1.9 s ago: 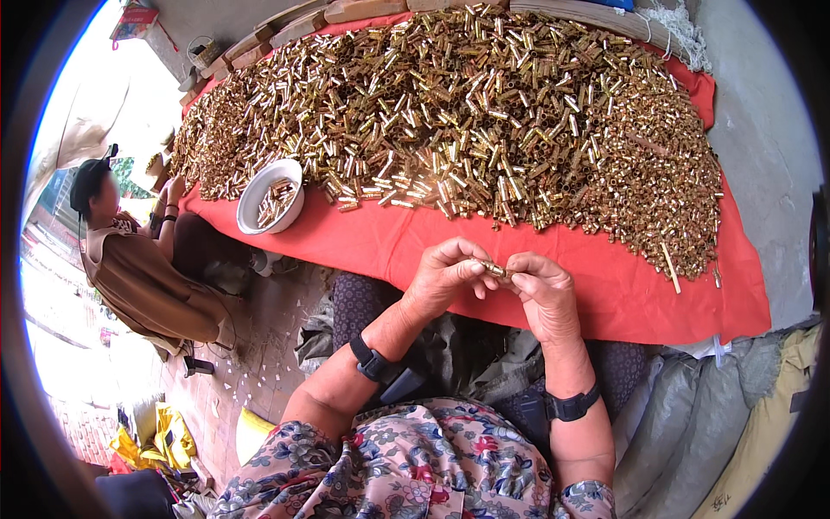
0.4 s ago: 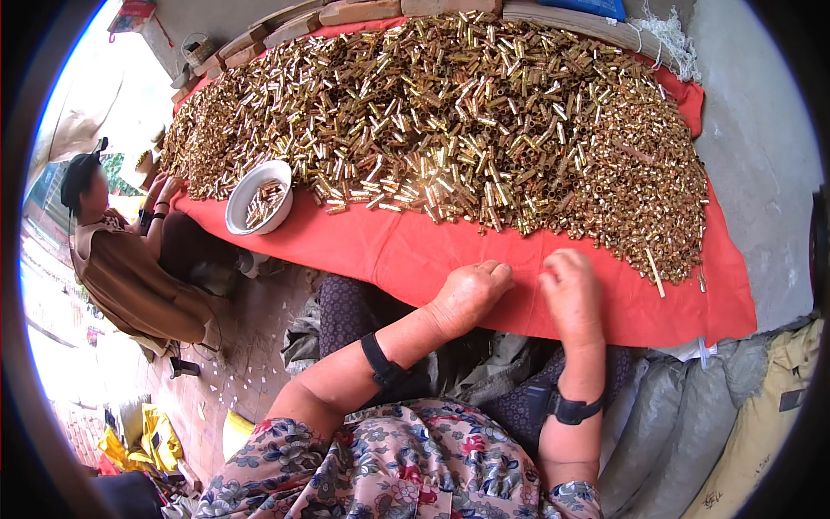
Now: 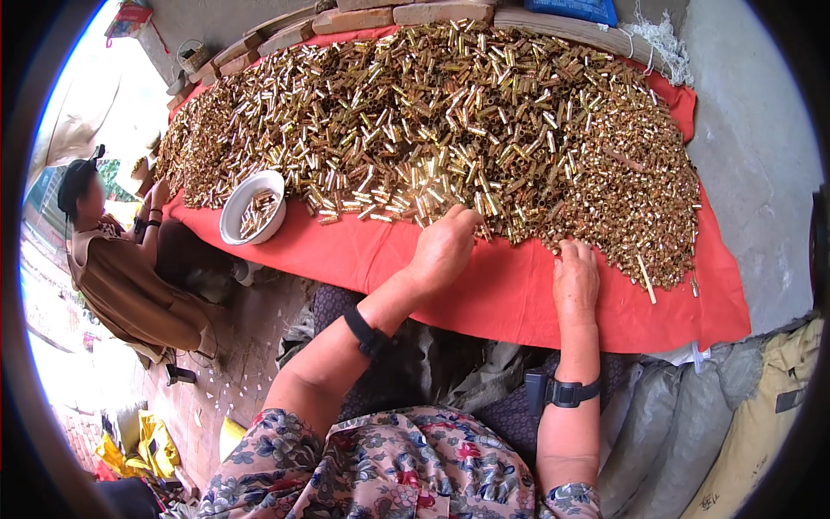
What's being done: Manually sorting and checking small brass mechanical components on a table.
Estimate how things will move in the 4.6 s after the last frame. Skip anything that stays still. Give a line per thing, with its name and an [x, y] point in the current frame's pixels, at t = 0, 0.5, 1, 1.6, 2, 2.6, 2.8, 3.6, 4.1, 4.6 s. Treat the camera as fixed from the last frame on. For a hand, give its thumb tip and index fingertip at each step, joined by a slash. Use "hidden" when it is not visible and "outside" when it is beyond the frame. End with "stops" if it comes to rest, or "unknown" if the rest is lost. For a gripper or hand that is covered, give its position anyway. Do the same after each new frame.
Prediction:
brass sleeve: hidden [481, 262] [484, 280] [482, 282] [495, 289] hidden hidden hidden hidden hidden
brass sleeve: hidden hidden hidden hidden hidden hidden hidden [467, 278] [471, 284] [473, 293]
left hand: [469, 232]/[472, 228] [467, 261]/[471, 252] [473, 284]/[475, 278] [466, 274]/[468, 271] [483, 284]/[483, 278] [438, 224]/[446, 221] [443, 215]/[451, 212] [462, 283]/[465, 275] [468, 289]/[467, 282] [470, 303]/[470, 295]
right hand: [559, 262]/[566, 243] [537, 274]/[539, 265] [501, 287]/[500, 279] [499, 291]/[497, 278] [494, 297]/[498, 288] [541, 266]/[542, 263] [538, 269]/[539, 266] [496, 287]/[498, 284] [495, 288]/[497, 285] [495, 301]/[498, 296]

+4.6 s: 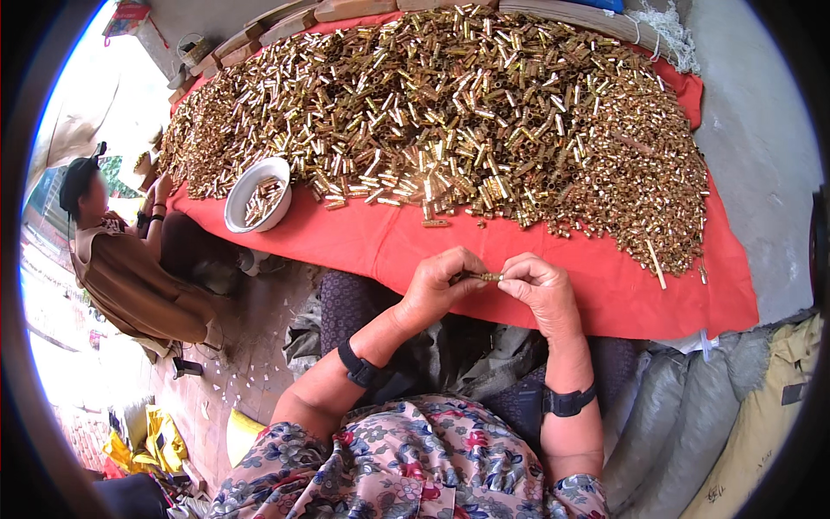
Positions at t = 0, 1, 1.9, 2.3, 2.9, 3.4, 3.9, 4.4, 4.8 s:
brass sleeve: [436, 223] [463, 253] [481, 267] hidden hidden hidden hidden hidden hidden
brass sleeve: hidden hidden hidden hidden hidden [477, 250] [490, 263] [433, 232] hidden
left hand: [482, 286]/[482, 278] [461, 256]/[460, 247] [480, 273]/[480, 264] [492, 276]/[495, 271] [436, 198]/[430, 182] [470, 241]/[469, 238] [476, 252]/[476, 250] [422, 223]/[422, 220] [429, 211]/[422, 205]
right hand: [507, 284]/[510, 279] [505, 272]/[505, 265] [495, 280]/[499, 274] [553, 249]/[556, 232] [550, 253]/[548, 250] [511, 269]/[513, 263] [503, 273]/[508, 269] [529, 261]/[535, 245] [561, 242]/[560, 237]

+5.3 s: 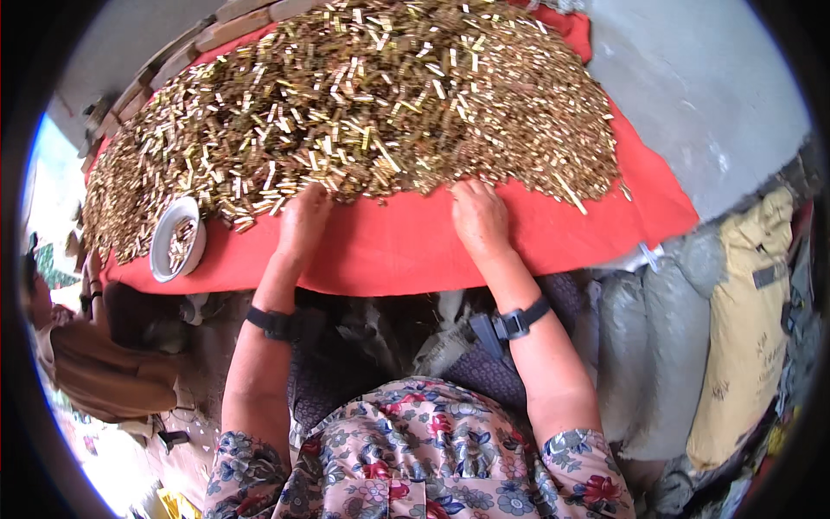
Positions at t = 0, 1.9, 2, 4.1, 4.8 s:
left hand: [327, 203]/[321, 196] [295, 217]/[293, 200] [297, 216]/[295, 200] [229, 95]/[238, 76] [307, 198]/[310, 197]
right hand: [455, 196]/[450, 189] [474, 222]/[477, 220] [465, 220]/[468, 219] [480, 226]/[482, 221] [472, 231]/[474, 227]

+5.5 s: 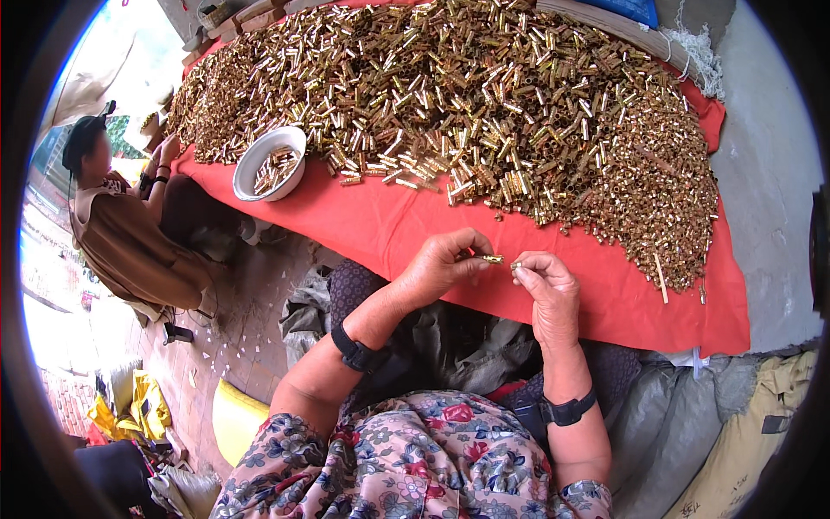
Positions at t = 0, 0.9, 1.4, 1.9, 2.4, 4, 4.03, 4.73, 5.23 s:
brass sleeve: [490, 258] [501, 279] hidden hidden hidden hidden hidden hidden hidden
brass sleeve: hidden hidden hidden [488, 235] [501, 261] hidden hidden hidden hidden
brass sleeve: hidden hidden hidden hidden hidden [467, 218] [469, 221] [508, 260] [510, 270]
left hand: [485, 262]/[488, 256] [497, 285]/[496, 281] [456, 195]/[456, 188] [477, 238]/[482, 230] [491, 264]/[493, 259] [469, 214]/[467, 211] [469, 215]/[467, 213] [496, 246]/[498, 252] [498, 257]/[500, 259]
right hand: [520, 273]/[522, 265] [514, 289]/[517, 286] [557, 240]/[560, 228] [538, 250]/[539, 244] [521, 269]/[524, 259] [567, 252]/[568, 247] [570, 251]/[570, 247] [526, 268]/[528, 265] [522, 275]/[525, 274]

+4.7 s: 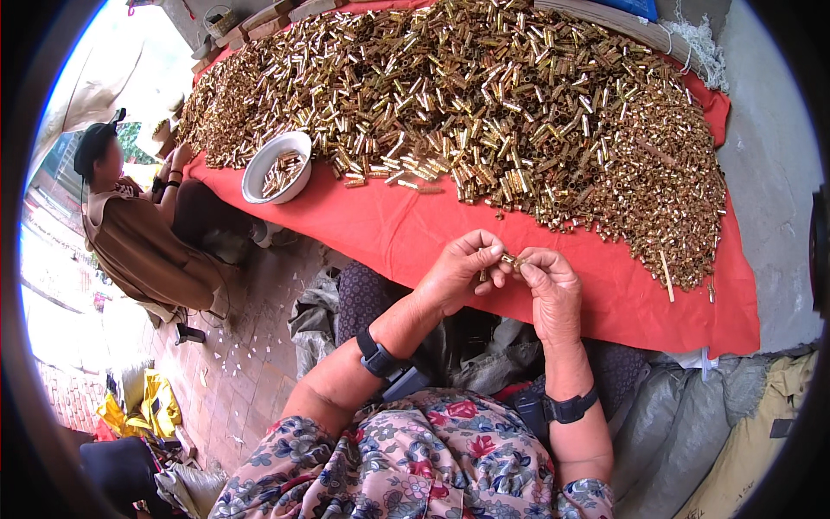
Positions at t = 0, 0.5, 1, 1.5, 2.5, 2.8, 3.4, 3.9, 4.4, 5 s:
brass sleeve: [507, 258] [510, 268] [513, 272] [511, 283] [511, 278] [516, 270] hidden hidden hidden hidden
brass sleeve: hidden hidden hidden hidden hidden hidden hidden hidden [492, 244] [504, 265]
left hand: [495, 244]/[497, 250] [497, 256]/[500, 257] [498, 259]/[501, 261] [497, 269]/[498, 270] [499, 270]/[498, 269] [507, 269]/[505, 268] [467, 208]/[468, 197] [479, 193]/[477, 191] [488, 253]/[488, 241] [500, 271]/[500, 265]
right hand: [525, 267]/[528, 263] [521, 273]/[524, 273] [523, 279]/[530, 276] [522, 291]/[529, 287] [515, 288]/[521, 286] [527, 281]/[532, 278] [570, 239]/[572, 230] [585, 250]/[583, 242] [526, 268]/[527, 261] [525, 275]/[530, 269]

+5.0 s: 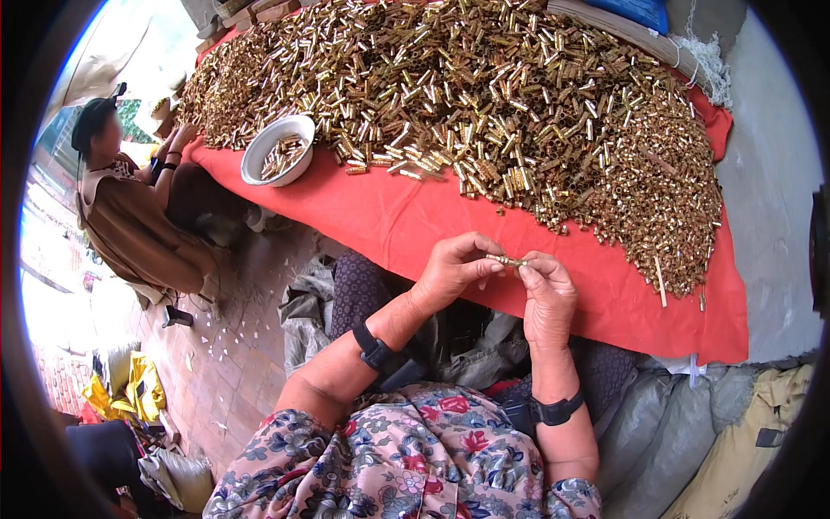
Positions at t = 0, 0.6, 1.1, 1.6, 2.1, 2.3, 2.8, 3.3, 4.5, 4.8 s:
brass sleeve: [503, 259] [514, 273] hidden hidden hidden hidden hidden hidden hidden hidden
brass sleeve: hidden hidden hidden [488, 227] [498, 254] [498, 257] [504, 261] hidden hidden hidden
left hand: [499, 265]/[500, 259] [510, 270]/[515, 264] [490, 221]/[497, 214] [482, 227]/[484, 220] [493, 258]/[494, 253] [489, 257]/[490, 252] [493, 255]/[492, 255] [513, 276]/[519, 268] [485, 238]/[487, 236] [486, 245]/[487, 244]
right hand: [523, 272]/[529, 266] [527, 278]/[528, 273] [558, 242]/[564, 230] [537, 250]/[542, 243] [514, 267]/[515, 258] [511, 268]/[513, 259] [514, 271]/[521, 263] [544, 260]/[549, 245] [510, 264]/[513, 254] [511, 266]/[514, 257]

